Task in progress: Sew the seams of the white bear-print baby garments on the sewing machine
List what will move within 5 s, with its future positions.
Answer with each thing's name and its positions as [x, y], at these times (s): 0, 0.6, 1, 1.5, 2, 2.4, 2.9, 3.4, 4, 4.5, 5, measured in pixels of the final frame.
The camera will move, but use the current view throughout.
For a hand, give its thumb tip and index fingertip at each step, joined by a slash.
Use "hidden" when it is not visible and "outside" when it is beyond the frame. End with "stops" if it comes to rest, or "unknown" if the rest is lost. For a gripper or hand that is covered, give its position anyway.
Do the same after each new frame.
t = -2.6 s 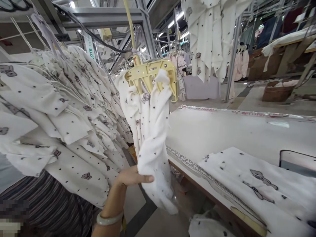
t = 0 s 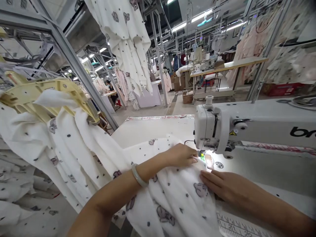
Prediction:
white bear-print garment: [165, 188] [169, 184] [164, 183] [165, 187] [165, 188] [164, 187] [154, 168] [155, 174] [153, 173] [155, 169] [169, 187]
left hand: [196, 160]/[194, 162] [199, 158]/[197, 159] [199, 166]/[196, 165] [200, 166]/[197, 163] [198, 163]/[198, 162] [195, 158]/[196, 159] [214, 191]/[208, 171] [198, 183]/[202, 185] [199, 184]/[203, 183] [214, 194]/[208, 176] [187, 162]/[193, 162]
right hand: [218, 181]/[196, 176] [213, 174]/[204, 174] [212, 183]/[207, 183] [212, 180]/[198, 169] [211, 179]/[198, 168] [212, 176]/[198, 166] [218, 183]/[213, 178] [219, 215]/[208, 215] [219, 195]/[211, 199] unknown

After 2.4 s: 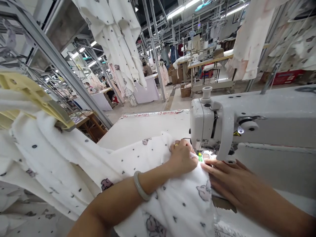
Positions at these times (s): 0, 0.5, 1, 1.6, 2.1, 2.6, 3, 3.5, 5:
white bear-print garment: [158, 192] [145, 174] [146, 181] [145, 178] [146, 176] [160, 197] [151, 174] [148, 174] [148, 171]
left hand: [192, 158]/[193, 159] [212, 199]/[206, 174] [193, 191]/[199, 192] [196, 189]/[201, 187] [212, 204]/[206, 180] [182, 165]/[188, 165] [201, 175]/[194, 167] [192, 170]/[193, 171] [195, 183]/[207, 175]
right hand: [210, 180]/[195, 168] [217, 189]/[212, 182] [218, 232]/[206, 227] [218, 206]/[209, 208] unknown

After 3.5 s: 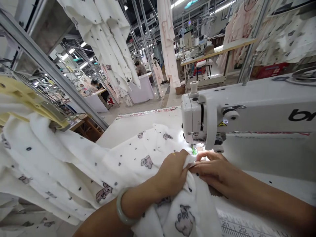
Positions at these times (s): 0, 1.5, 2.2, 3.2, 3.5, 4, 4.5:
left hand: [187, 163]/[188, 164] [190, 176]/[201, 167] [191, 175]/[197, 170] [185, 162]/[190, 161] [186, 158]/[191, 156] [186, 169]/[196, 167] [186, 167]/[196, 165]
right hand: [198, 176]/[186, 175] [209, 186]/[206, 186] [207, 174]/[198, 168] [203, 171]/[195, 163] [202, 171]/[193, 161] [204, 174]/[205, 177] [205, 177]/[209, 182]

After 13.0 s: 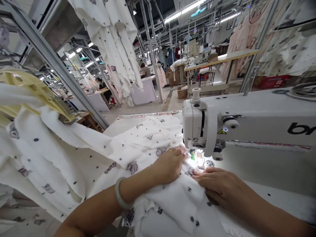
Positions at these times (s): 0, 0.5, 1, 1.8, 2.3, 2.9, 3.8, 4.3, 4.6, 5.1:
white bear-print garment: [146, 159] [144, 154] [144, 156] [141, 160] [135, 152] [144, 155] [148, 157] [145, 158] stops
left hand: [180, 162]/[188, 159] [181, 154]/[187, 154] [181, 163]/[189, 159] [199, 189]/[193, 165] [181, 159]/[176, 165] [187, 160]/[186, 165] [199, 173]/[195, 179] [185, 179]/[195, 178] [185, 172]/[192, 172] [193, 159]/[188, 165]
right hand: [199, 177]/[206, 197] [198, 171]/[202, 187] unknown

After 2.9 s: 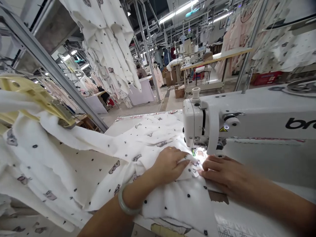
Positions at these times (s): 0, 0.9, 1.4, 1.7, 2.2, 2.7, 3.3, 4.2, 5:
left hand: [189, 160]/[189, 164] [202, 172]/[199, 178] [188, 178]/[198, 177] [188, 171]/[195, 171] [195, 158]/[190, 164] [189, 167]/[193, 167] [187, 164]/[191, 165] [176, 169]/[181, 169] [193, 193]/[200, 183]
right hand: [205, 175]/[203, 180] [206, 179]/[205, 184] [209, 174]/[201, 174] [205, 172]/[196, 164] [208, 168]/[201, 169] [208, 168]/[206, 174] [206, 169]/[200, 165] unknown

